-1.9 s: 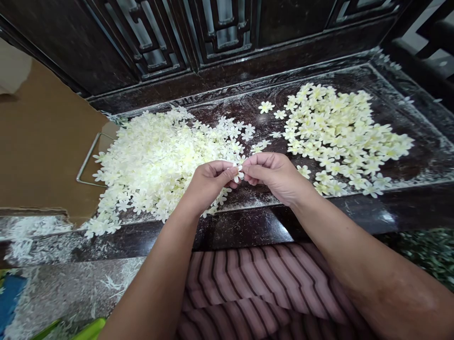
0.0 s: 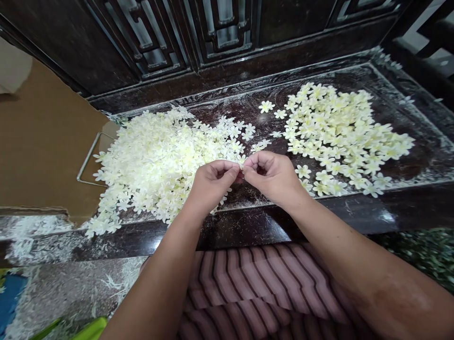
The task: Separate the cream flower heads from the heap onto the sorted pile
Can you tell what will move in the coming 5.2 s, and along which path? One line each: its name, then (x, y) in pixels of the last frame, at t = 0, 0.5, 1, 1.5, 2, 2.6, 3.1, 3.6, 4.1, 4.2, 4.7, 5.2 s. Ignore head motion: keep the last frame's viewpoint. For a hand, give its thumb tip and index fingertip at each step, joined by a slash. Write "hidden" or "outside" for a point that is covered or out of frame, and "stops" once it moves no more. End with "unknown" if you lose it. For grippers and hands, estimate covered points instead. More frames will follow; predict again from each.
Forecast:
cream flower head: (241, 166) (240, 167) (242, 166) (241, 166) (240, 166) (240, 166) (240, 166) (241, 166) (240, 167) (240, 167) (237, 171) (255, 152)
left hand: (244, 168)/(241, 172) (243, 169)/(241, 171) (247, 168)/(243, 171) (247, 170)/(241, 173) (245, 170)/(241, 172) (245, 170)/(241, 174) (245, 170)/(241, 174) (248, 168)/(242, 172) (246, 169)/(241, 174) (246, 169)/(241, 174) (240, 174)/(235, 176) (214, 164)/(211, 166)
right hand: (243, 172)/(245, 176) (243, 174)/(244, 176) (244, 171)/(246, 174) (243, 172)/(245, 175) (243, 172)/(245, 175) (242, 173)/(244, 176) (242, 173)/(245, 176) (244, 172)/(246, 175) (242, 174)/(245, 177) (242, 174)/(245, 177) (239, 177)/(242, 179) (261, 159)/(261, 157)

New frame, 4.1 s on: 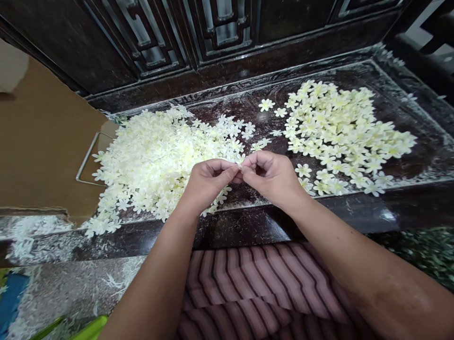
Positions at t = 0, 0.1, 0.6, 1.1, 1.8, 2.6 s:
cream flower head: (240, 166) (240, 166) (236, 171) (254, 151) (244, 161) (258, 147)
left hand: (245, 168)/(240, 173) (245, 169)/(240, 173) (239, 173)/(235, 175) (213, 163)/(210, 165) (248, 171)/(247, 168) (183, 140)/(187, 151)
right hand: (241, 173)/(244, 176) (241, 173)/(244, 176) (238, 176)/(241, 178) (261, 158)/(260, 157) (245, 167)/(246, 166) (260, 145)/(261, 145)

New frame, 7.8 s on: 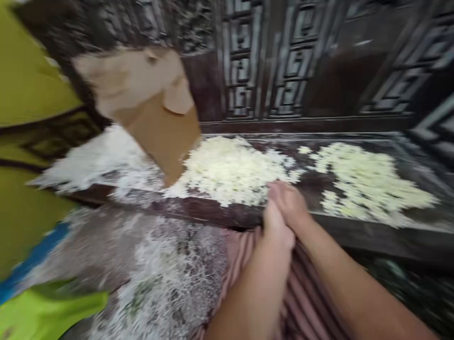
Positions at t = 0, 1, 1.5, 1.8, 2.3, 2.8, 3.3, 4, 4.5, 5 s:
small bunch of cream flower heads: (365, 182) (365, 182) (379, 172) (379, 164) (360, 169) (370, 179) (374, 183) (372, 187) (388, 185) (385, 189)
left hand: (275, 194)/(291, 187) (284, 182)/(317, 189) (337, 192)/(339, 188) (336, 189)/(323, 174) (336, 158)/(318, 148) (349, 158)/(335, 160) (347, 160)/(338, 166) (349, 169)/(338, 160) (336, 166)/(339, 167) (336, 162)/(337, 163)
right hand: (271, 186)/(267, 193) (292, 191)/(278, 182) (345, 188)/(344, 184) (354, 177)/(355, 180) (346, 150)/(350, 148) (354, 154)/(355, 159) (347, 154)/(354, 160) (331, 149)/(327, 148) (353, 167)/(352, 165) (356, 157)/(352, 164)

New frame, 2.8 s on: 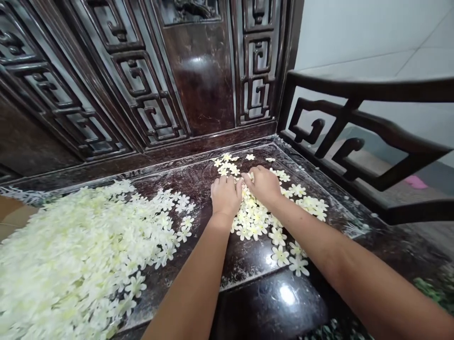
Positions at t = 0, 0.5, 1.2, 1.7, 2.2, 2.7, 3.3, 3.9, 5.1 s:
small bunch of cream flower heads: (259, 206) (261, 211) (262, 215) (272, 214) (274, 216) (270, 215) (276, 212) (275, 213) (273, 207)
left hand: (240, 180)/(233, 181) (239, 183)/(237, 188) (244, 193)/(235, 182) (232, 192)/(238, 189) (231, 186)/(236, 185) (245, 193)/(238, 179) (248, 194)/(249, 187) (261, 204)/(252, 183) (240, 170)/(246, 172)
right hand: (244, 173)/(249, 175) (238, 174)/(247, 178) (227, 169)/(226, 167) (243, 192)/(246, 185) (243, 178)/(248, 183) (264, 193)/(269, 176) (264, 188)/(262, 186) (259, 181)/(262, 170) (245, 169)/(248, 179)

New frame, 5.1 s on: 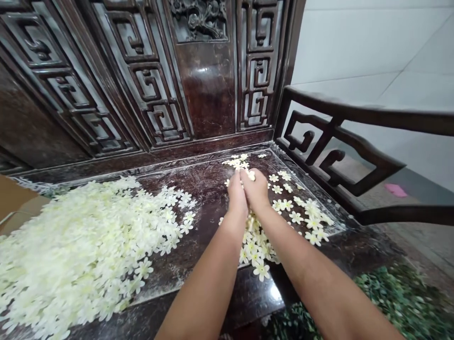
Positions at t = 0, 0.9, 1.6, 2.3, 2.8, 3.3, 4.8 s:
small bunch of cream flower heads: (264, 206) (266, 209) (261, 209) (258, 204) (257, 198) (262, 192) (258, 190)
left hand: (238, 173)/(243, 175) (247, 181)/(249, 185) (223, 222)/(216, 209) (233, 233)/(230, 216) (215, 211)/(205, 200) (240, 201)/(239, 203) (252, 190)/(250, 182)
right hand: (242, 172)/(245, 181) (254, 178)/(256, 183) (268, 242)/(275, 214) (246, 242)/(255, 218) (252, 216)/(257, 207) (245, 205)/(248, 201) (263, 179)/(265, 192)

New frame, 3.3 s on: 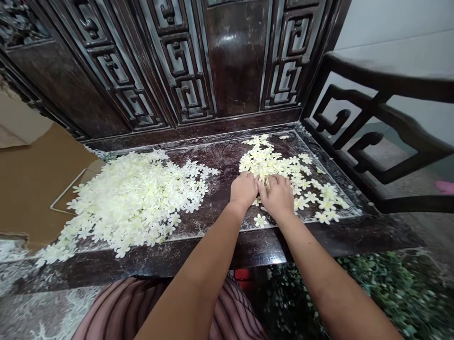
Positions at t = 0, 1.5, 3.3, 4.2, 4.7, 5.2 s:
small bunch of cream flower heads: (278, 171) (275, 169) (264, 171) (249, 177) (257, 173) (256, 174)
left hand: (256, 178)/(254, 181) (268, 169)/(267, 162) (238, 185)/(241, 187) unknown
right hand: (260, 182)/(264, 179) (281, 159)/(282, 171) (241, 173)/(249, 192) (230, 183)/(240, 200) (247, 184)/(246, 179) (253, 187)/(252, 183)

